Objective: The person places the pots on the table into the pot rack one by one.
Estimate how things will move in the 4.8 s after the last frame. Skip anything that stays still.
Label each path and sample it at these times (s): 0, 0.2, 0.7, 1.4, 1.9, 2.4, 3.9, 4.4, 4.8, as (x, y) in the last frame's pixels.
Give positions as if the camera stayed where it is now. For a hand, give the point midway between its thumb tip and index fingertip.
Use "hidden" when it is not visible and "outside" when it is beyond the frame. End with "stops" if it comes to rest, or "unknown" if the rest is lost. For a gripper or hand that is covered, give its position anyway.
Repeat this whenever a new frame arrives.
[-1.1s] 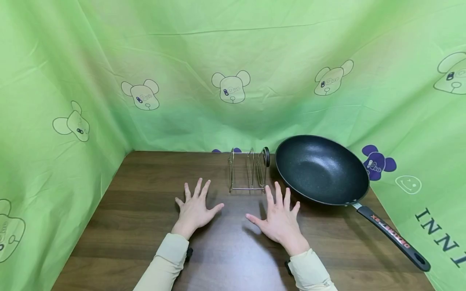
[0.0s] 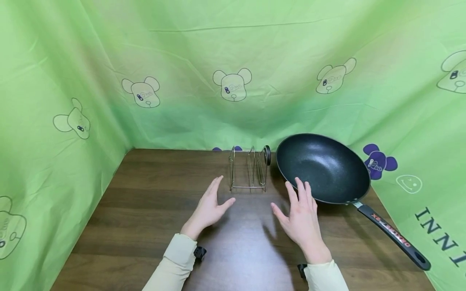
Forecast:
left hand: (240, 186) (246, 188) (254, 188) (265, 192) (273, 193) (285, 195) (298, 198) (313, 200) (323, 200)
right hand: (292, 194) (300, 194) (315, 193) (354, 199) (386, 210) (392, 221) (368, 230) (350, 228) (350, 228)

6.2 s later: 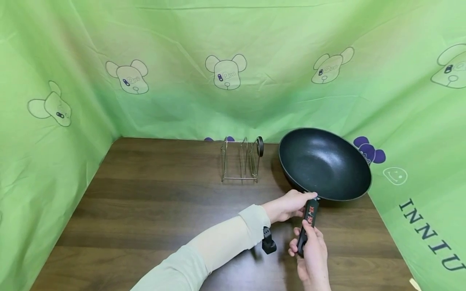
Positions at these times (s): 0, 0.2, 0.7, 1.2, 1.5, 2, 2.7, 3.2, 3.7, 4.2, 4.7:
black wok with long handle: (325, 165) (325, 165) (326, 165) (326, 166) (326, 165) (327, 166) (326, 165) (326, 166) (333, 161) (332, 162) (339, 161)
right hand: (319, 221) (316, 220) (315, 220) (317, 221) (316, 224) (314, 226) stops

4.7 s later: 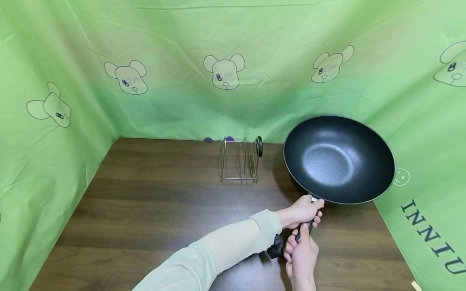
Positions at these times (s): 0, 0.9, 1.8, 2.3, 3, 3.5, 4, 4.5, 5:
black wok with long handle: (339, 161) (337, 159) (340, 156) (342, 154) (344, 153) (342, 152) (342, 150) (343, 149) (344, 146)

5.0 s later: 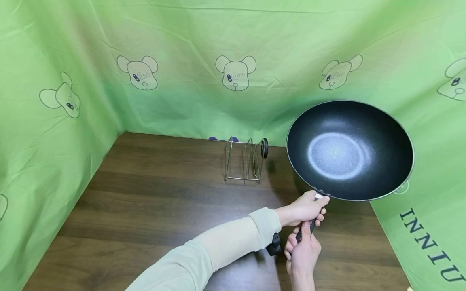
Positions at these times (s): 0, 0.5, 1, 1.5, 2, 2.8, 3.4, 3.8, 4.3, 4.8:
black wok with long handle: (349, 152) (351, 151) (351, 148) (349, 148) (353, 146) (353, 141) (352, 139) (352, 139) (350, 137) (350, 134)
right hand: (313, 225) (313, 225) (312, 224) (311, 225) (311, 225) (310, 225) (308, 225) (306, 225) stops

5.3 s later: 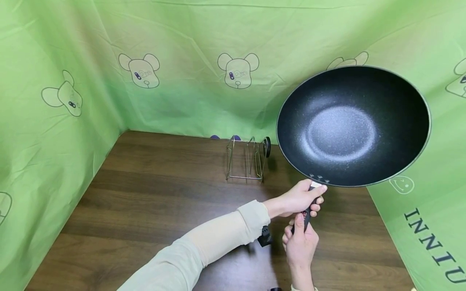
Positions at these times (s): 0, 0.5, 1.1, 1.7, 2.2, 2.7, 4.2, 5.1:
black wok with long handle: (353, 128) (354, 127) (353, 127) (353, 123) (352, 122) (351, 115) (339, 99) (336, 97)
left hand: (336, 191) (337, 192) (336, 192) (335, 190) (333, 188) (331, 183) (321, 170) (319, 170)
right hand: (307, 218) (307, 219) (306, 220) (306, 218) (305, 216) (302, 212) (293, 201) (292, 201)

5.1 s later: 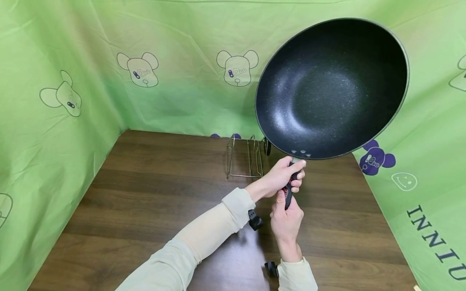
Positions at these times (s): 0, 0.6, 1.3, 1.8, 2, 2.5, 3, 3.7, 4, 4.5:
black wok with long handle: (331, 91) (327, 88) (319, 85) (314, 85) (313, 85) (310, 82) (305, 79) (299, 78) (301, 80) (297, 82)
left hand: (317, 165) (314, 164) (307, 161) (306, 160) (305, 161) (303, 161) (300, 159) (297, 158) stops
right hand: (290, 197) (287, 196) (282, 194) (281, 195) (280, 195) (278, 195) (277, 194) (275, 193) stops

